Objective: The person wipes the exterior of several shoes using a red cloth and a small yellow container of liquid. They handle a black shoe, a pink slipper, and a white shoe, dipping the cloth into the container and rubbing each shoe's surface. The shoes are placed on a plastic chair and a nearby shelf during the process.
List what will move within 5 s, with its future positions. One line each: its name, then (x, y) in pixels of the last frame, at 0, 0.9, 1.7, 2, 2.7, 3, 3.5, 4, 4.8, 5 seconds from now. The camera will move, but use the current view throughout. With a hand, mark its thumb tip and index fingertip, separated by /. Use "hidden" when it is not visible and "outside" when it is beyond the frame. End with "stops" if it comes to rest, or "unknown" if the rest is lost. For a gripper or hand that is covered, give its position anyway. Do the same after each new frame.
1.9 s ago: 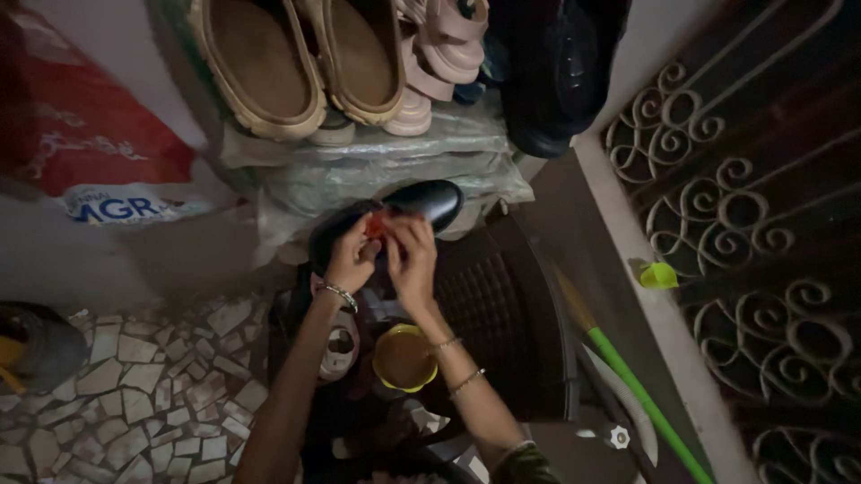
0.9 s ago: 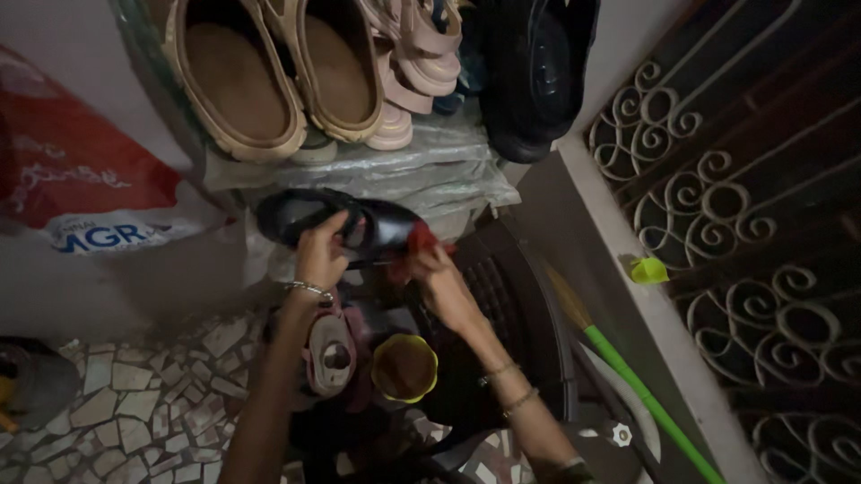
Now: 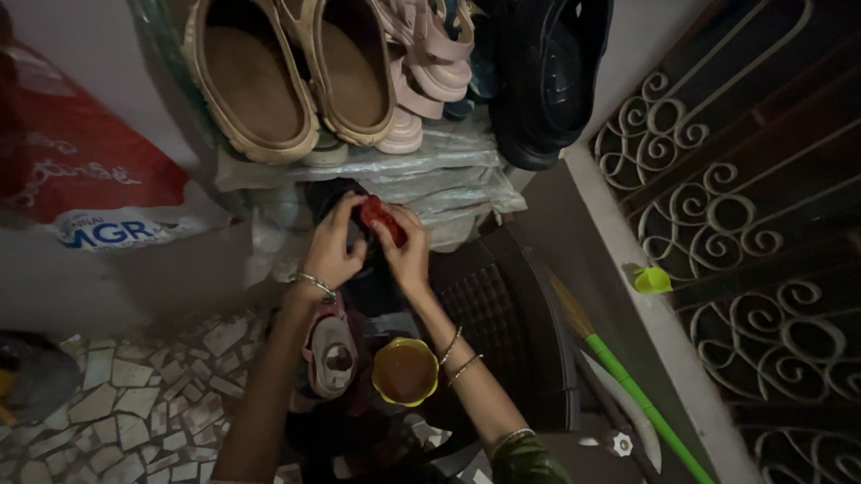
black strap shoe: (363, 249) (351, 248) (365, 253) (364, 257) (367, 242) (365, 240) (371, 245) (365, 252) (370, 249) (334, 243)
red cloth: (382, 219) (345, 192) (363, 254) (373, 235) (384, 227) (399, 222) (413, 234) (398, 227) (390, 195) (417, 269)
left hand: (358, 235)/(358, 197) (322, 218)/(317, 186) (334, 204)/(331, 185) (333, 200)/(331, 193) (329, 197)/(325, 194) (331, 200)/(325, 192) (338, 199)/(336, 182) (344, 209)/(351, 186) (341, 222)/(350, 197) (325, 220)/(340, 197)
right hand: (377, 222)/(383, 205) (340, 211)/(333, 203) (370, 229)/(353, 225) (394, 257)/(392, 242) (373, 258)/(360, 249) (379, 246)/(370, 234) (433, 223)/(435, 209) (407, 227)/(395, 204) (381, 234)/(380, 225) (403, 254)/(403, 250)

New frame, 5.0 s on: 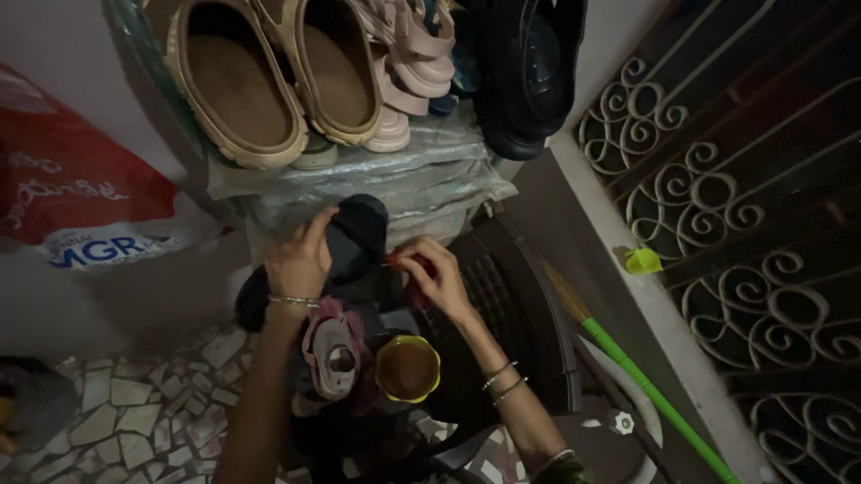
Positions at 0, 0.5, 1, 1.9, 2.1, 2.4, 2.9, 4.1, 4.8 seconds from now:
black strap shoe: (330, 253) (377, 244) (410, 203) (408, 224) (406, 222) (399, 219) (397, 217) (364, 245) (352, 244)
red cloth: (414, 273) (428, 222) (455, 186) (462, 239) (432, 215) (436, 219) (435, 221) (378, 227) (359, 226)
left hand: (319, 230)/(332, 207) (339, 210)/(350, 199) (369, 164)/(383, 150) (406, 256)/(409, 187) (406, 255)/(418, 192) (402, 252)/(421, 204) (404, 248)/(424, 204) (382, 246)/(352, 217) (342, 228)/(320, 192)
right hand: (400, 259)/(399, 255) (413, 222)/(418, 191) (414, 243)/(432, 176) (483, 212)/(484, 203) (447, 223)/(446, 206) (446, 224)/(453, 214) (446, 225)/(449, 211) (388, 237)/(391, 228) (371, 234)/(374, 223)

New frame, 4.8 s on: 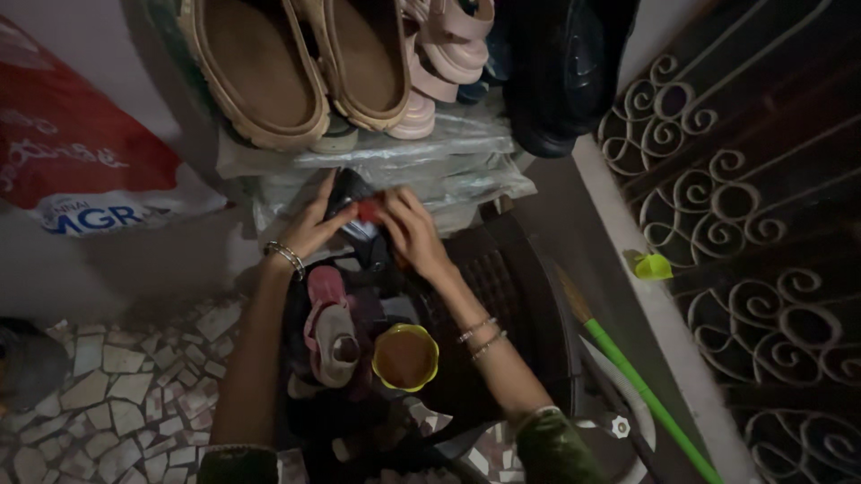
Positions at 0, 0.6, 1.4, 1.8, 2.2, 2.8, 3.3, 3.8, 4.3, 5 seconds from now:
black strap shoe: (361, 229) (365, 232) (375, 229) (385, 235) (378, 229) (379, 230) (391, 223) (391, 211) (387, 213) (407, 243)
red cloth: (370, 211) (393, 241) (400, 242) (425, 286) (408, 264) (415, 275) (450, 256) (477, 238) (471, 258) (447, 224)
left hand: (351, 212)/(331, 172) (349, 201)/(331, 176) (364, 187)/(349, 174) (367, 185)/(352, 188) (365, 181)/(352, 173) (360, 178)/(340, 184) (362, 192)/(327, 174) (433, 231)/(438, 199) (423, 228)/(430, 200) (404, 270)/(392, 253)
right hand: (382, 220)/(386, 209) (394, 239)/(396, 227) (405, 244)/(407, 235) (434, 289)/(432, 279) (416, 265)/(413, 252) (423, 273)/(422, 262) (440, 265)/(456, 240) (469, 243)/(476, 227) (467, 243)/(472, 236) (449, 215)/(447, 215)

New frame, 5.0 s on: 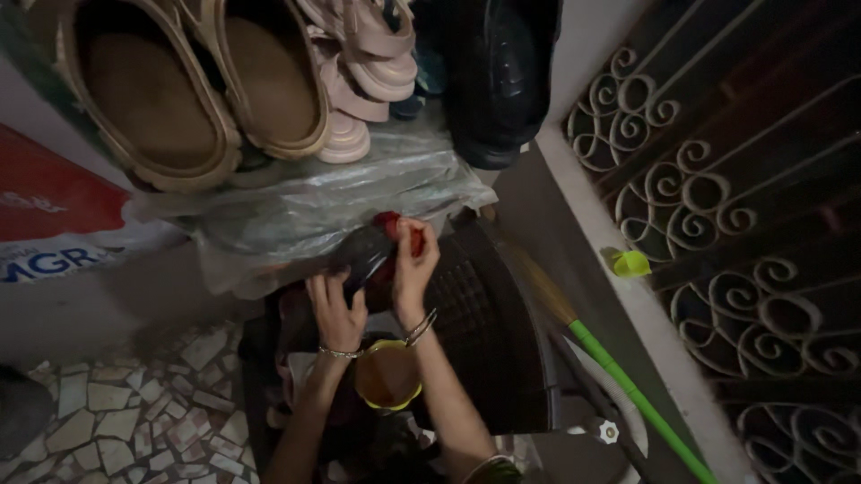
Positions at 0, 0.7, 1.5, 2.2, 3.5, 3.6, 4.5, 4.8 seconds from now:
black strap shoe: (361, 258) (375, 269) (347, 269) (348, 271) (343, 301) (342, 303) (268, 276) (252, 258)
red cloth: (401, 235) (392, 218) (382, 256) (381, 284) (426, 329) (405, 351) (357, 305) (327, 260)
left hand: (360, 285)/(345, 269) (376, 288)/(346, 273) (341, 281)/(341, 253) (338, 270)/(333, 246) (309, 254)/(302, 241) (308, 256)/(303, 245) (268, 317)/(236, 290) (263, 314)/(235, 287)
right hand: (402, 226)/(401, 226) (415, 221)/(403, 219) (371, 238)/(370, 237) (382, 253)/(382, 260) (413, 311)/(413, 308) (381, 365)/(396, 343) (307, 350)/(287, 333) (271, 295)/(259, 285)

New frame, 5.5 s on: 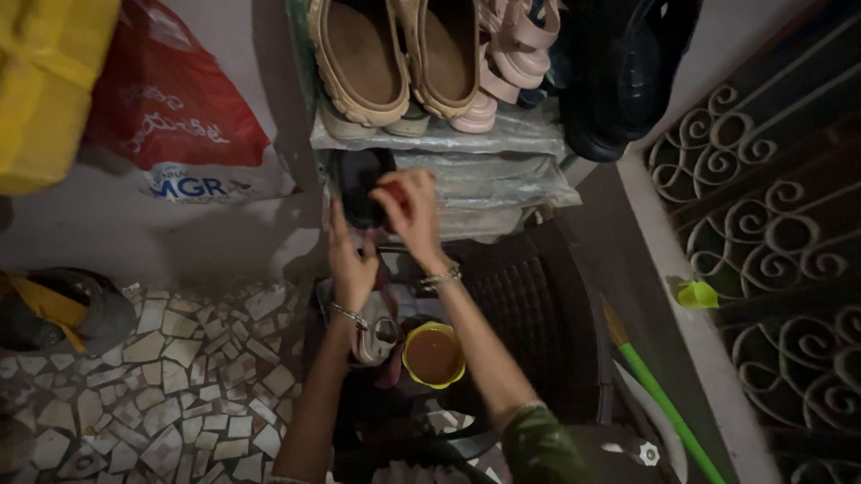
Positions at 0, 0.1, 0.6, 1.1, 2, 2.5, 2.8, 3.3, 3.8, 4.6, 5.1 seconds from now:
red cloth: (393, 196) (408, 228) (379, 228) (433, 316) (467, 346) (451, 352) stops
small white shoe: (378, 332) (378, 332) (378, 332) (378, 332) (389, 322) (415, 349) (417, 352) (419, 346) (420, 349) (432, 343) (435, 343)
left hand: (370, 230)/(335, 198) (357, 225)/(328, 195) (362, 221)/(335, 196) (382, 303)/(378, 298) (399, 353)/(399, 356) (432, 371)/(421, 372) (426, 373)/(418, 378) (428, 371)/(423, 370) (431, 360)/(422, 360) (437, 353)/(429, 346) (440, 355)/(431, 346)
right hand: (380, 195)/(386, 185) (418, 197)/(422, 188) (375, 231)/(373, 214) (436, 299)/(438, 292) (486, 338)/(477, 323) (443, 349)/(452, 327) (427, 352)/(425, 323) (427, 362)/(424, 344) (447, 341)/(442, 335) (446, 339)/(441, 325) (443, 328)/(445, 332)

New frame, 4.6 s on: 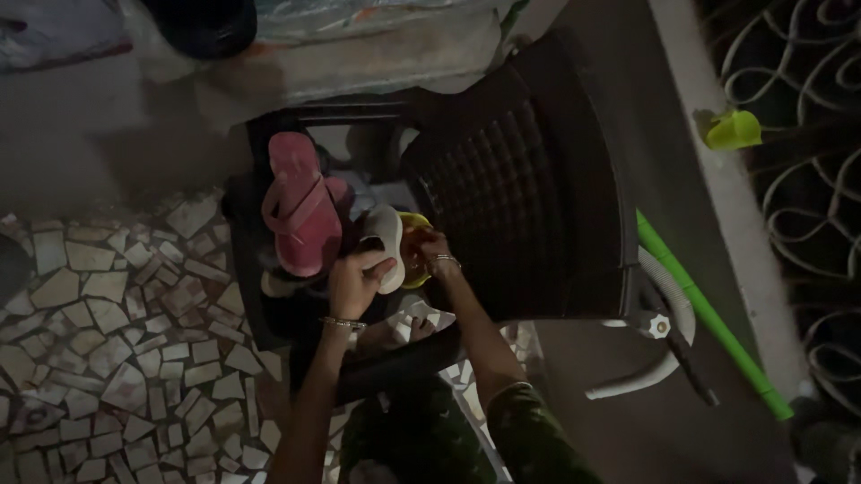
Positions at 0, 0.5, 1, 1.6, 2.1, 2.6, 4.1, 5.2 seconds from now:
red cloth: (417, 242) (418, 247) (418, 253) (413, 241) (425, 230) (426, 226) (474, 28) (412, 18)
small white shoe: (383, 247) (391, 247) (389, 248) (384, 250) (384, 254) (381, 252) outside outside
left hand: (394, 260)/(383, 252) (399, 261)/(387, 251) (403, 263)/(395, 255) (400, 267)/(393, 262) (398, 268)/(391, 260) (397, 266)/(387, 256) (420, 45)/(417, 26) outside
right hand: (413, 239)/(407, 223) (410, 227)/(414, 231) (416, 229)/(411, 222) (409, 225)/(406, 227) (416, 230)/(422, 221) (427, 217)/(424, 217) (473, 42)/(484, 6) (421, 35)/(421, 5)

